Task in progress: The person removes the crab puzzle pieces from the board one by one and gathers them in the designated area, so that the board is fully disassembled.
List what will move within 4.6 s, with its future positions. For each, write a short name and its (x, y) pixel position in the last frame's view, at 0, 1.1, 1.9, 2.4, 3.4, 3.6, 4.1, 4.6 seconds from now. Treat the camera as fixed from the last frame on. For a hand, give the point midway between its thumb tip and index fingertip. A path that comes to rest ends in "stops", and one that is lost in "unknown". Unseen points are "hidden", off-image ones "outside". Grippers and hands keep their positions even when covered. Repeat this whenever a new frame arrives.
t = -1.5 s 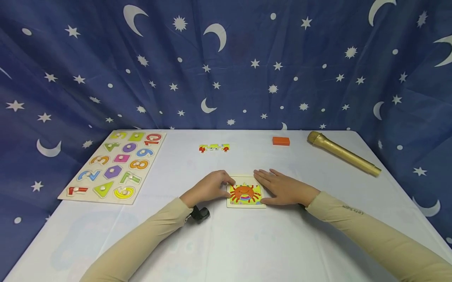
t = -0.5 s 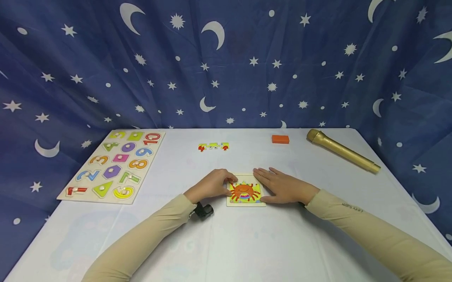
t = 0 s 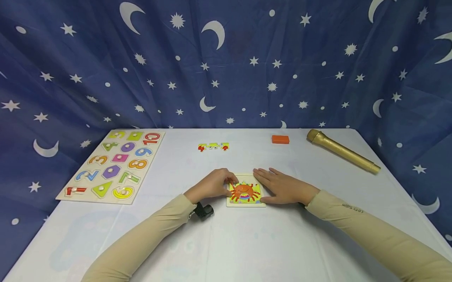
yellow and orange crab puzzle piece: (235, 189) (235, 188) (235, 188) (235, 188) (203, 156) stops
left hand: (234, 190) (235, 189) (233, 189) (233, 189) (200, 157) (198, 156) stops

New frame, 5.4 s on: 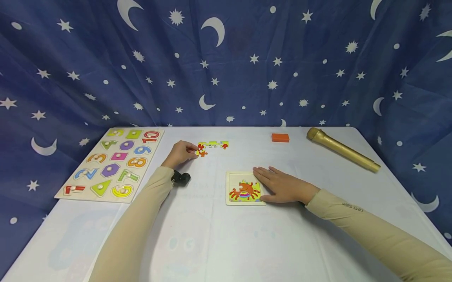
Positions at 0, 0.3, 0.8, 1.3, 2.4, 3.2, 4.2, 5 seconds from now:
left hand: (197, 153) (197, 153) (213, 155) (238, 177) (243, 186) stops

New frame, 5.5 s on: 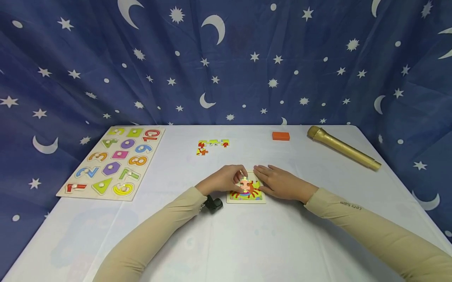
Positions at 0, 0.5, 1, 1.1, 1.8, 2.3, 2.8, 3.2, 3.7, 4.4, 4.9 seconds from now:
orange crab body puzzle piece: (245, 185) (245, 185) (245, 184) (244, 184) (239, 171) (213, 148) (212, 151) stops
left hand: (245, 185) (243, 184) (242, 184) (242, 184) (237, 170) (212, 147) (209, 150) (210, 150) (211, 150) (237, 171) (249, 187)

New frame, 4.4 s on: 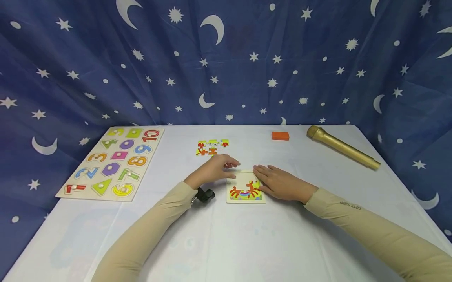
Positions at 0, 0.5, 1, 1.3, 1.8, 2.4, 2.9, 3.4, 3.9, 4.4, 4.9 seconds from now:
yellow and orange crab puzzle piece: (254, 186) (254, 186) (254, 186) (255, 185) (255, 185) (255, 185) (255, 185) (255, 184) (251, 179) (229, 149) (223, 150)
left hand: (237, 171) (249, 186) (249, 188) (249, 188) (251, 186) (251, 185) (250, 184) (251, 184) (247, 178) (226, 150) (219, 149)

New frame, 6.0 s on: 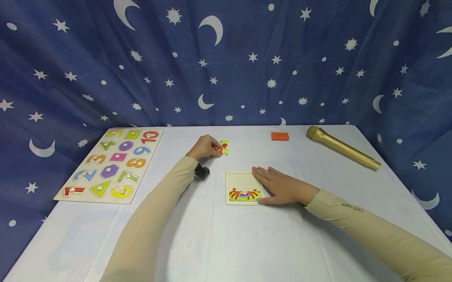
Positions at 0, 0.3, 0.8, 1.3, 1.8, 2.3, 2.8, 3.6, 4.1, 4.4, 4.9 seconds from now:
crab legs corner puzzle piece: (234, 195) (234, 195) (234, 195) (234, 195) (234, 195) (234, 195) (235, 194) (232, 189) (206, 167) (201, 164) (199, 163)
left hand: (220, 153) (221, 152) (217, 150) (223, 169) (232, 195) (233, 196) (233, 195) (230, 188) (206, 167) (199, 163) (197, 163)

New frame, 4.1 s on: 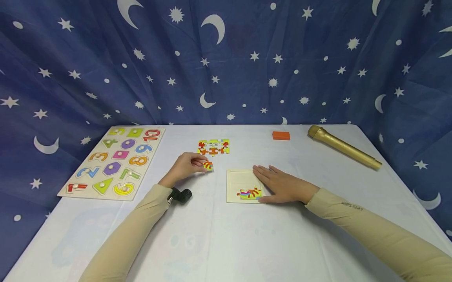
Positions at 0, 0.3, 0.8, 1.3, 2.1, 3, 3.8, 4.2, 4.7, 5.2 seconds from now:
crab legs corner puzzle piece: (208, 165) (202, 162) (200, 161) stops
left hand: (207, 166) (200, 161) (198, 162) (197, 161) (196, 161) (237, 182) (243, 192) stops

